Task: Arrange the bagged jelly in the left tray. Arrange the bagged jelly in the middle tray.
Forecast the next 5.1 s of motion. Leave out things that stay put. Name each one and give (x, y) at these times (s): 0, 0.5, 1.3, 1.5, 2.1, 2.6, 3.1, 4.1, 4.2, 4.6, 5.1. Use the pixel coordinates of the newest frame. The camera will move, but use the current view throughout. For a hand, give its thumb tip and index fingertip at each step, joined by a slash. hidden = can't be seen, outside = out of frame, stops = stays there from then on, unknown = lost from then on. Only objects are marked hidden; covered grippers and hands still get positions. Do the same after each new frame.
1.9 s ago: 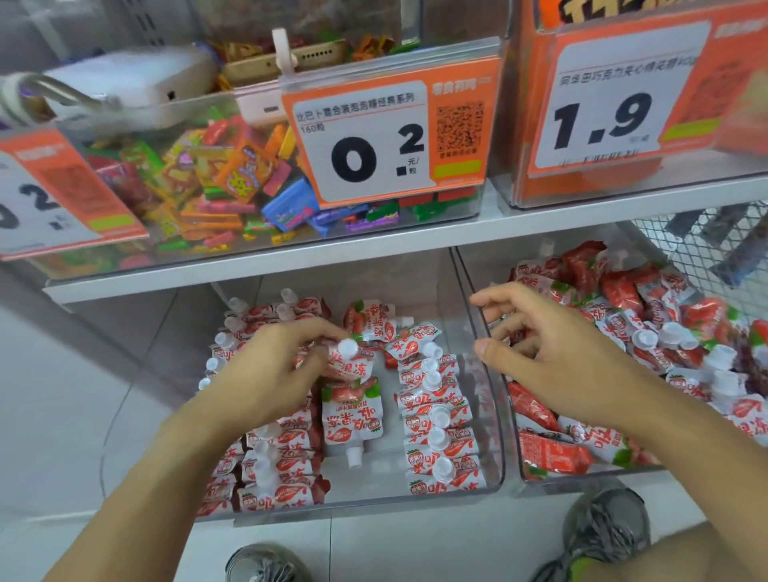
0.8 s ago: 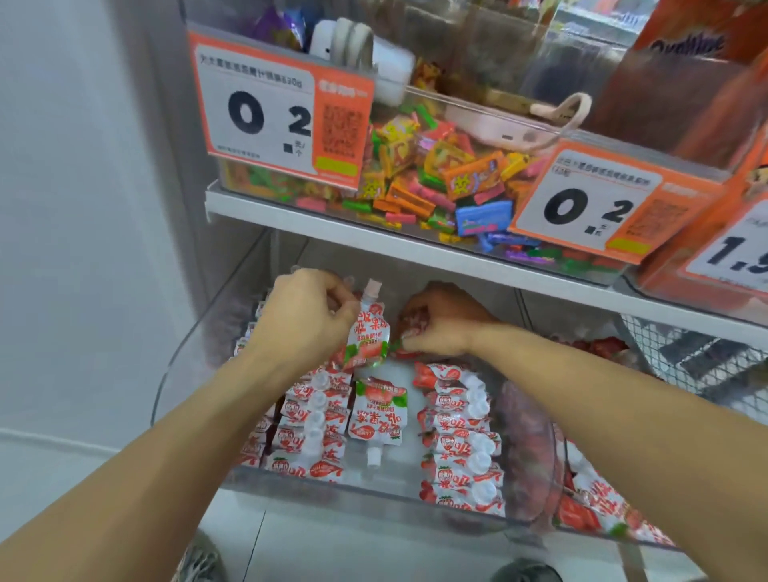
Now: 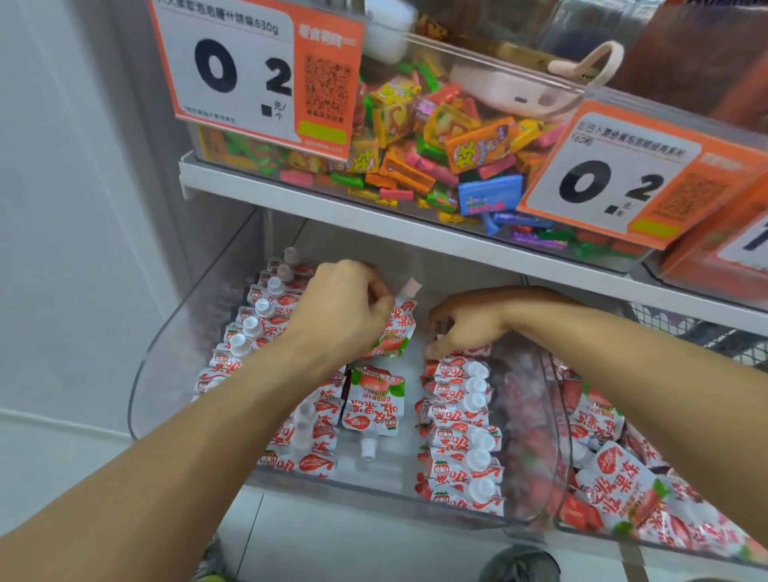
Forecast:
red and white jelly pouch: (395, 326) (423, 319) (472, 324) stops
red and white jelly pouch: (373, 402) (373, 402) (373, 402) (373, 402) (373, 402) (380, 410) (390, 359) (472, 316) (467, 311) (485, 313) (485, 313)
left hand: (386, 293)/(388, 301) (405, 287)/(407, 291) (443, 311)/(447, 310) (445, 327)/(458, 311) (465, 340)/(475, 322) (385, 434)/(410, 375) (424, 367)/(390, 333) (479, 305)/(466, 315) (482, 291)/(452, 293) (489, 296)/(463, 316) (484, 351)/(491, 374)
right hand: (423, 353)/(436, 339) (520, 329)/(524, 342) (545, 364)/(551, 358) (528, 375)/(547, 319) (526, 370)/(542, 317) (524, 368)/(543, 319) (522, 365)/(542, 319) (528, 367)/(544, 324) (528, 366)/(543, 323) (522, 364)/(542, 323) (541, 382)/(548, 331)

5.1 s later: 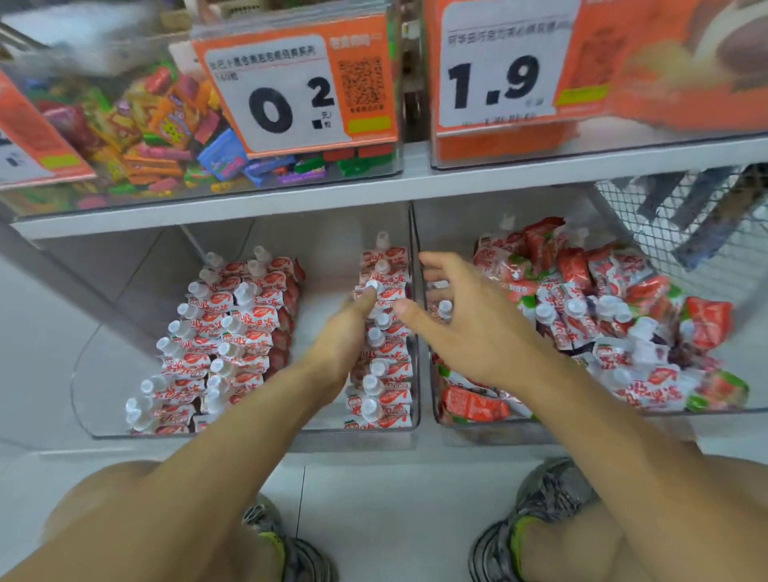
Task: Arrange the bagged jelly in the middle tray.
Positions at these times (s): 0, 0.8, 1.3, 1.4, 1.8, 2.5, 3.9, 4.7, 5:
red and white jelly pouch: hidden (502, 365) (555, 282) (571, 262) (633, 243) stops
red and white jelly pouch: (474, 406) (474, 406) (474, 406) (474, 406) (474, 406) (476, 404) (500, 372) (489, 407) (489, 407)
red and white jelly pouch: hidden hidden (522, 313) (522, 313) (509, 316) (506, 321) (470, 362) (475, 381) (475, 381)
left hand: (375, 288)/(399, 307) (505, 379)/(506, 345) (487, 412)/(490, 374) (482, 410)/(493, 378) (459, 382)/(490, 373) (495, 319)/(489, 301) (460, 378)/(457, 305) (465, 396)/(429, 306) (500, 403)/(480, 354)
right hand: (395, 301)/(416, 250) (527, 404)/(509, 319) (604, 284)/(620, 258) (621, 265)/(638, 242) (526, 333)/(537, 329) (502, 412)/(494, 401) (488, 390)/(470, 315) (509, 344)/(483, 304) (506, 352)/(458, 322)

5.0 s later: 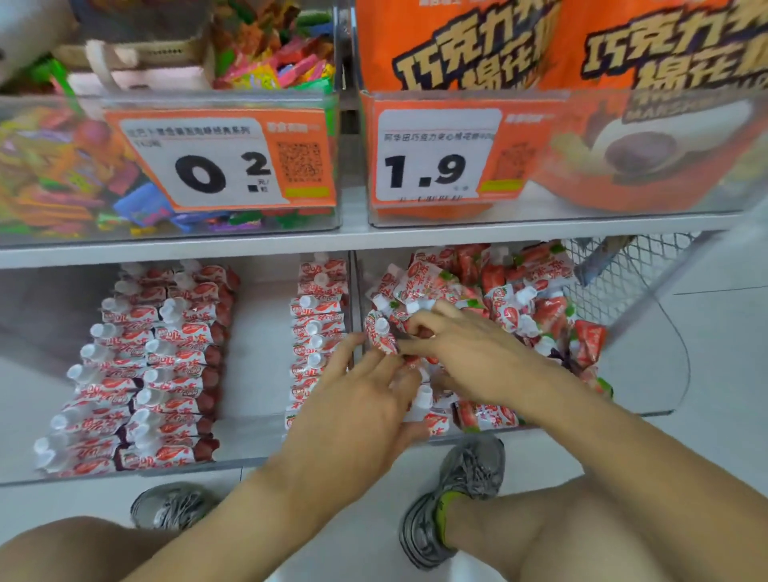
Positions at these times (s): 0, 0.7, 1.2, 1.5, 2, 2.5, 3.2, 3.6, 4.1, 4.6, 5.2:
red and white jelly pouch: (424, 324) (437, 331) (492, 324) (566, 305) (543, 316) hidden hidden hidden hidden hidden hidden
red and white jelly pouch: (426, 283) (426, 283) (426, 283) (426, 283) (415, 293) (482, 288) (545, 312) (547, 317) (575, 305) stops
red and white jelly pouch: hidden hidden (437, 361) (437, 361) (437, 361) (437, 361) (443, 355) (438, 361) (443, 327) (397, 361) (395, 381)
left hand: (426, 427)/(411, 379) (414, 434)/(417, 413) (400, 433)/(412, 412) (416, 419)/(417, 377) (381, 434)/(368, 357) (384, 437)/(368, 358) (439, 365)/(437, 319) (436, 370)/(433, 333) (442, 354)/(436, 318) (405, 464)/(356, 364) (396, 441)/(353, 361)
right hand: (435, 368)/(393, 341) (446, 362)/(438, 346) (487, 335)/(472, 307) (564, 307)/(573, 278) (376, 369)/(370, 304) (479, 317)/(495, 259) (528, 348)/(564, 299) (558, 345)/(577, 289) (447, 352)/(462, 288) (382, 366)/(381, 349) (394, 374)/(383, 357)

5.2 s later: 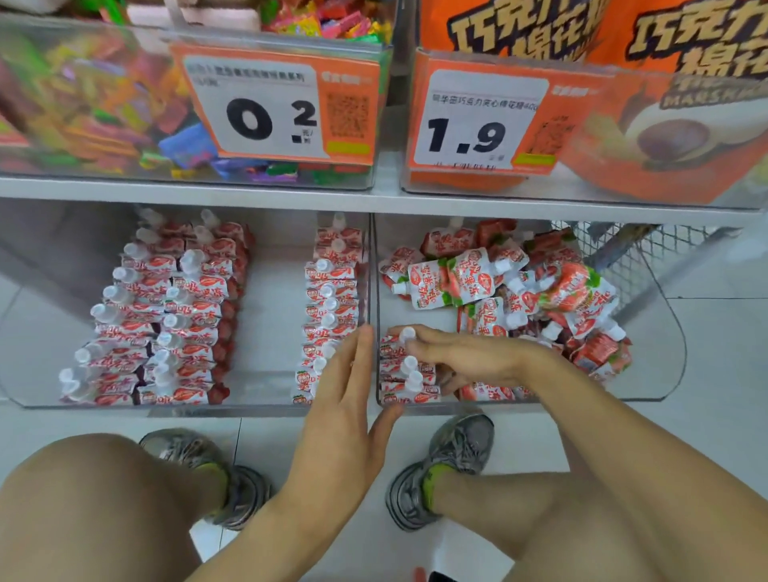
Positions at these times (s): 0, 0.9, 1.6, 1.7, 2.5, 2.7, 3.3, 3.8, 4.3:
red and white jelly pouch: (472, 275) (409, 274) (410, 326) stops
red and white jelly pouch: (430, 284) hidden (430, 297) (428, 298) (408, 305) stops
red and white jelly pouch: (400, 265) (400, 265) (400, 265) (400, 265) (400, 265) (400, 265) (410, 273) (408, 256) (405, 284)
right hand: (403, 340)/(392, 325) (403, 292)/(415, 266) (436, 313)/(423, 276) (432, 315)/(421, 285) (420, 310)/(401, 296) (420, 302)/(421, 306) (414, 260)/(409, 253) (403, 275)/(413, 243) (405, 256)/(407, 264)

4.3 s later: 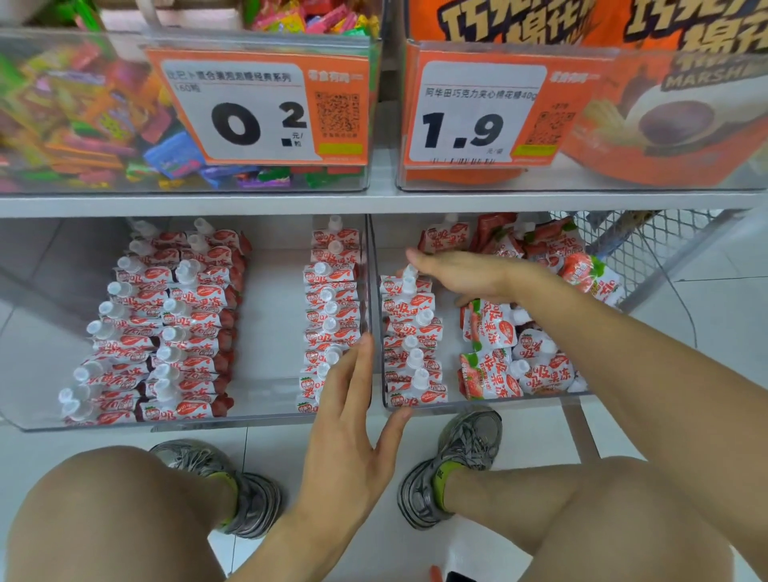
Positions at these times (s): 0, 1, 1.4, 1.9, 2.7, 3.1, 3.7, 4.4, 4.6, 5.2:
red and white jelly pouch: (445, 236) (438, 242) (412, 244) (400, 263) (397, 269) stops
red and white jelly pouch: hidden hidden hidden (502, 249) (502, 249) (493, 266) (401, 251) stops
red and white jelly pouch: (494, 228) (494, 228) (494, 228) (494, 228) (494, 228) (494, 228) (494, 228) (414, 225) (425, 216) (429, 232)
left hand: (408, 406)/(366, 332) (409, 405)/(368, 333) (407, 404)/(367, 333) (409, 405)/(367, 332) (413, 407)/(369, 331) (409, 321)/(377, 255) (392, 305)/(379, 257) (393, 303)/(381, 257) (391, 303)/(382, 258) (420, 258)/(416, 223)
right hand: (404, 255)/(406, 263) (460, 231)/(454, 227) (410, 246)/(424, 252) (391, 253)/(387, 270) (380, 252)/(388, 258) (495, 272)/(502, 252) (400, 220)/(412, 237) (391, 238)/(411, 226) (413, 221)/(430, 207) (442, 232)/(427, 224)

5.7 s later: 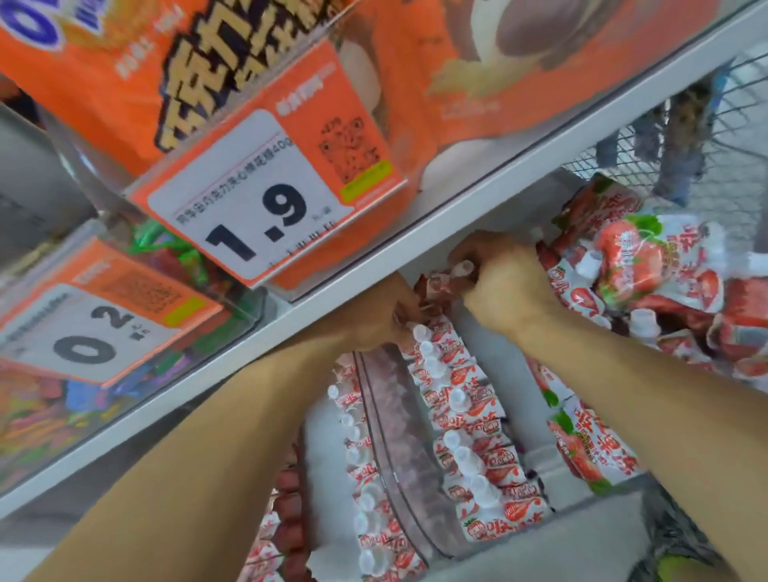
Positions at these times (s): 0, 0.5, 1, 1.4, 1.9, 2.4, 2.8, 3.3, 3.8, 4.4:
red and white jelly pouch: (437, 288) (425, 297) (403, 312) stops
red and white jelly pouch: hidden hidden hidden hidden (521, 355) (521, 355) (521, 355) (543, 355) (507, 356) (513, 377)
red and white jelly pouch: hidden hidden hidden hidden hidden hidden hidden (666, 390) (666, 390) (593, 359)
left hand: (424, 338)/(420, 325) (406, 326)/(388, 289) (387, 383)/(387, 367) (385, 377)/(371, 328) (416, 442)/(362, 358) (412, 458)/(369, 354) (411, 450)/(373, 362) (607, 394)/(528, 295) (516, 401)/(532, 313) (505, 368)/(506, 356)
right hand: (464, 267)/(454, 261) (433, 280)/(425, 264) (409, 306)/(411, 290) (393, 311)/(402, 318) (407, 383)/(432, 340) (414, 488)/(416, 384) (440, 490)/(425, 379) (611, 405)/(533, 274) (598, 331)/(545, 229) (580, 411)/(620, 394)

